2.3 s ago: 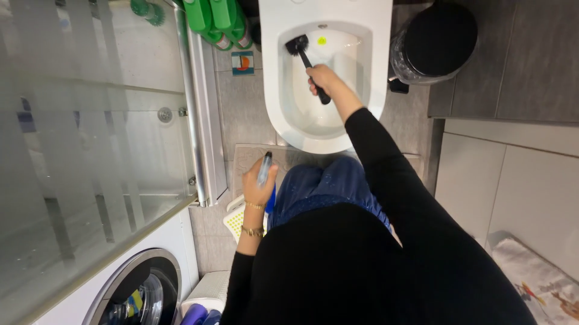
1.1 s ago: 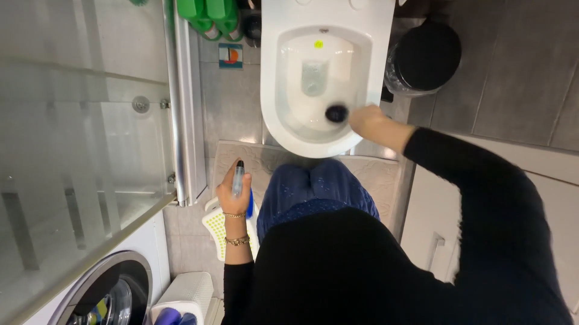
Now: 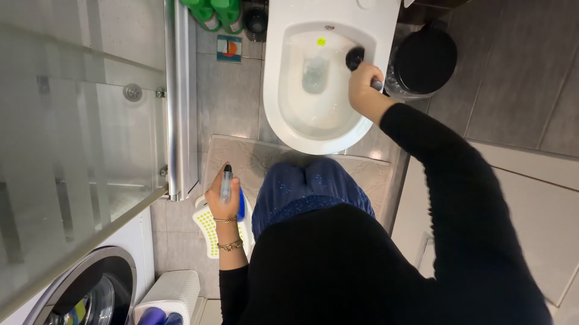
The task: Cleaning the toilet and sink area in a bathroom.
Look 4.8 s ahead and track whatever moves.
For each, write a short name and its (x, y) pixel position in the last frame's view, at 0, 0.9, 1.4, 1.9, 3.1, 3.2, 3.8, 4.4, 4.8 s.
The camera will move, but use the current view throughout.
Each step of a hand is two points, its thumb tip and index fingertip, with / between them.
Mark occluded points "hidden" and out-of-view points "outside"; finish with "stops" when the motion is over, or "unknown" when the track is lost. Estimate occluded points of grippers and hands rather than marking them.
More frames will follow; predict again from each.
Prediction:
black toilet brush: (362, 70) (357, 88) (355, 68) (313, 120) (358, 50) (320, 47) (345, 43) (318, 112) (308, 67)
right hand: (367, 101)/(365, 90) (360, 109)/(358, 88) (369, 81)/(369, 74) (340, 123)/(340, 124) (361, 45)/(366, 50) (328, 47)/(334, 53) (348, 39)/(352, 47) (327, 107)/(334, 116) (309, 86)/(310, 83)

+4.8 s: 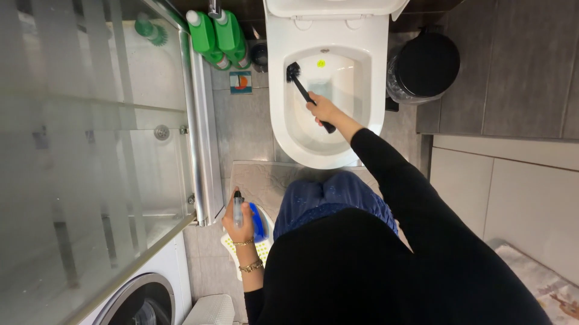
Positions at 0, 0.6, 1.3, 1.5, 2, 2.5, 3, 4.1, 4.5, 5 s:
black toilet brush: (305, 92) (316, 139) (325, 144) (305, 129) (334, 136) (321, 129) (335, 125) (237, 60) (236, 53) (250, 46)
blue spray bottle: (249, 218) (252, 213) (262, 208) (259, 209) (258, 205) (261, 209) (250, 190) (189, 189) (187, 193) (207, 179)
left hand: (247, 199)/(237, 187) (253, 196)/(243, 183) (265, 198)/(254, 179) (260, 196)/(249, 178) (261, 193)/(248, 177) (259, 192)/(243, 180) (255, 181)/(240, 167) (175, 183)/(167, 167) (172, 186)/(166, 172) (199, 177)/(192, 156)
right hand: (309, 109)/(309, 106) (330, 138)/(330, 138) (335, 154)/(330, 142) (325, 143)/(319, 137) (351, 134)/(351, 131) (340, 134)/(328, 130) (349, 136)/(344, 128) (232, 68)/(239, 67) (235, 45)/(236, 51) (236, 115)/(234, 110)

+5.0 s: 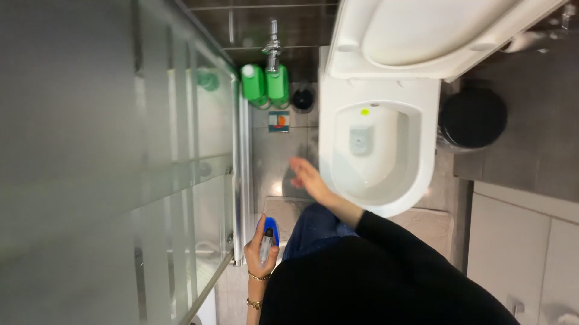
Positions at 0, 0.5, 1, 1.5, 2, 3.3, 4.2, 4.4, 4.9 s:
blue spray bottle: (270, 237) (348, 259) (430, 308) (412, 227) outside outside stops
left hand: (276, 244)/(261, 215) (365, 282)/(329, 236) outside/(396, 286) (445, 269)/(402, 188) outside outside outside outside outside
right hand: (299, 165)/(294, 159) (405, 204)/(396, 190) (427, 245)/(410, 231) (405, 232)/(393, 215) (508, 211)/(522, 196) outside outside outside outside

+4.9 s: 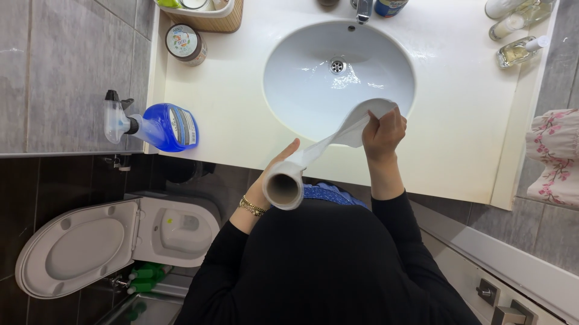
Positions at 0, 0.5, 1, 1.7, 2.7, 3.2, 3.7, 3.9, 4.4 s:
paper towel roll: (285, 182) (239, 222) (203, 234) (204, 256) (210, 257) (221, 272) (226, 265) (227, 262) (230, 252)
paper towel sheet: (360, 123) (439, 154) (423, 129) (372, 56) (324, 47) (469, 133) (271, 120) (392, 91) (261, 146)
left hand: (290, 143)/(309, 157) (250, 173)/(256, 179) (210, 169)/(224, 192) (186, 212)/(207, 234) (189, 216)/(203, 225) (204, 226)/(216, 236) (199, 225)/(219, 229) (199, 217)/(219, 225) (205, 224)/(220, 226)
right hand: (379, 108)/(380, 113) (464, 152)/(463, 157) (412, 127)/(436, 116) (355, 48)/(373, 27) (324, 66)/(317, 45) (439, 125)/(461, 112) (279, 126)/(277, 105) (369, 108)/(378, 88) (267, 160)/(252, 149)

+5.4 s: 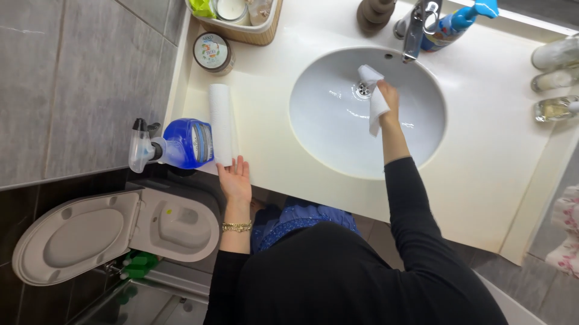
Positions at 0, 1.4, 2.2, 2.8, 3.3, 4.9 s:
paper towel roll: (222, 125) (406, 229) hidden hidden hidden hidden
paper towel sheet: (374, 97) (244, 297) (68, 230) (134, 193) (140, 240) hidden
white toilet lid: (77, 237) (77, 237) (141, 253) (149, 301) (184, 300) (232, 305)
white toilet seat: (86, 235) (86, 235) (148, 259) hidden hidden hidden
left hand: (217, 166)/(226, 158) outside/(237, 299) (129, 260)/(123, 265) outside outside outside
right hand: (381, 81)/(377, 82) (243, 293)/(238, 277) (82, 249)/(45, 255) (143, 196)/(132, 212) (150, 247)/(137, 256) (225, 245)/(225, 246)

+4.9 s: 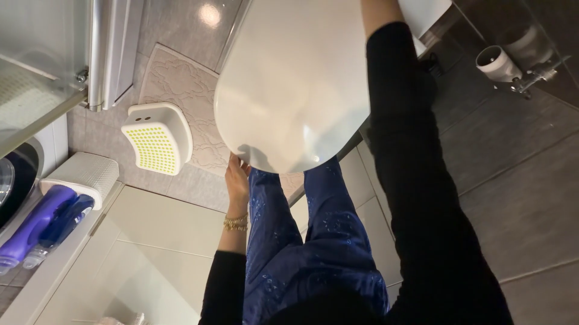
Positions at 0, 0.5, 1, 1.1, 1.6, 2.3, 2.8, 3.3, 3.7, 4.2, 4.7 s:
paper towel sheet: hidden (409, 34) (339, 71) (326, 78) (261, 113) (351, 101) (467, 26) (459, 1) outside outside outside
white toilet lid: (294, 86) (314, 98) outside outside (495, 67) stops
white toilet seat: hidden hidden (333, 135) (333, 135) (333, 135) (310, 77) (303, 75) (302, 100) (383, 116) outside outside
left hand: (231, 156)/(237, 146) (243, 200)/(255, 174) outside outside/(403, 12) (207, 136)/(206, 115) (259, 114)/(242, 117) (266, 115)/(240, 119) (265, 157)/(247, 135) (285, 178)/(259, 151) (375, 126)/(357, 69) (482, 12)/outside
right hand: (365, 5)/outside (416, 29)/(406, 17) (362, 56)/(361, 34) (337, 35)/(349, 8) (261, 135)/(248, 118) (331, 119)/(328, 98) (460, 51)/(469, 34) unknown

